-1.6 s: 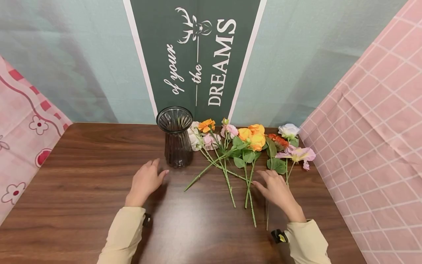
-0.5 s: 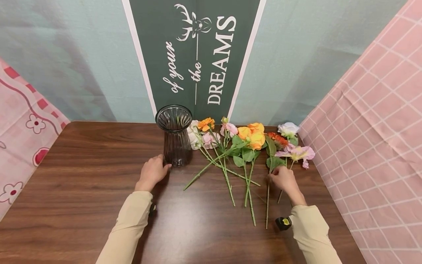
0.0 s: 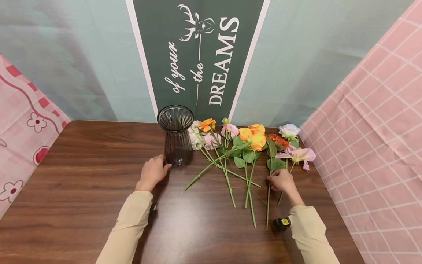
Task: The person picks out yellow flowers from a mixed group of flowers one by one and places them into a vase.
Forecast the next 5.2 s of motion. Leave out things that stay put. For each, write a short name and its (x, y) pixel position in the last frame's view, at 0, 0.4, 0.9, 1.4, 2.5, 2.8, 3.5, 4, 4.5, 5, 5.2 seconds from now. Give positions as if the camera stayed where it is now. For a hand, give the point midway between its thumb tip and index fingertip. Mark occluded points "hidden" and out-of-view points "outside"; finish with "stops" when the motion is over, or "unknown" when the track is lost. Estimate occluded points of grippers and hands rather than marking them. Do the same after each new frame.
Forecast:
red-orange sunflower: (272, 164) (273, 164) (276, 160) (279, 158) (277, 150) (277, 146) (277, 136) (275, 128) (273, 115) (268, 99) (265, 93)
right hand: (275, 182) (275, 182) (279, 178) (280, 174) (271, 163) (271, 159) (268, 145) (264, 136) (260, 123) (254, 108) (251, 102)

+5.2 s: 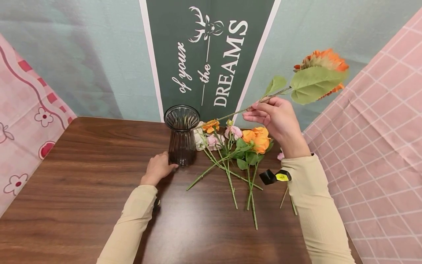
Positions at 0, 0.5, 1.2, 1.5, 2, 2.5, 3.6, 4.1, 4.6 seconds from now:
red-orange sunflower: (272, 96) (253, 91) (230, 96) (221, 102) (206, 109) (204, 109) stops
right hand: (258, 104) (237, 100) (217, 110) (211, 114) (204, 121) (206, 122) (226, 149) (228, 162) (227, 163)

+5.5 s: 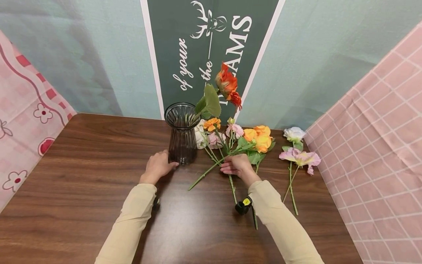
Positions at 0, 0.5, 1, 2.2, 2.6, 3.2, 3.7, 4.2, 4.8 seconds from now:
yellow rose: (231, 153) (232, 154) (236, 154) (244, 150) (246, 152) (251, 152) (259, 149) (265, 144) (268, 138)
right hand: (228, 160) (230, 159) (237, 157) (245, 154) (243, 154) (249, 152) (257, 150) (265, 146) (268, 139)

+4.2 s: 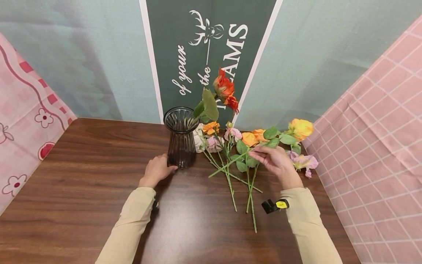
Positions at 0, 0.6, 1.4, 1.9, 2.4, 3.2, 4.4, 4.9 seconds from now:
yellow rose: (260, 146) (263, 140) (264, 128) (264, 120) (261, 112) (254, 110) (248, 108) (248, 107)
right hand: (262, 148) (265, 142) (265, 129) (264, 121) (260, 114) (249, 111) (236, 113) (235, 113)

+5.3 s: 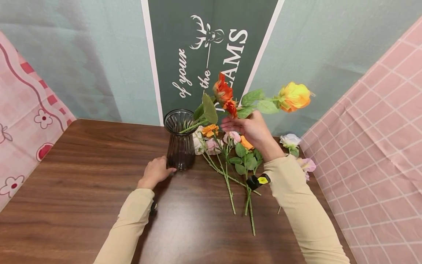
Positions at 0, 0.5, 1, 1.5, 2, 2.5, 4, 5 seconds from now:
yellow rose: (245, 109) (238, 109) (233, 109) (227, 112) (223, 115) stops
right hand: (233, 116) (224, 116) (218, 115) (211, 121) (207, 130) (212, 133) (240, 161) (236, 169)

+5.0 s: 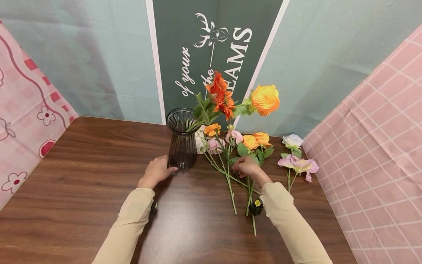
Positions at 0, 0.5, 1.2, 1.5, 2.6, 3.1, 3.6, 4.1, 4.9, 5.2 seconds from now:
small orange flower sprig: (226, 153) (225, 153) (226, 153) (226, 153) (231, 149) (236, 147) (246, 144) (258, 145) (273, 147) (276, 147)
right hand: (238, 169) (237, 169) (236, 170) (236, 170) (239, 167) (242, 163) (248, 160) (255, 158) (264, 156) (265, 154)

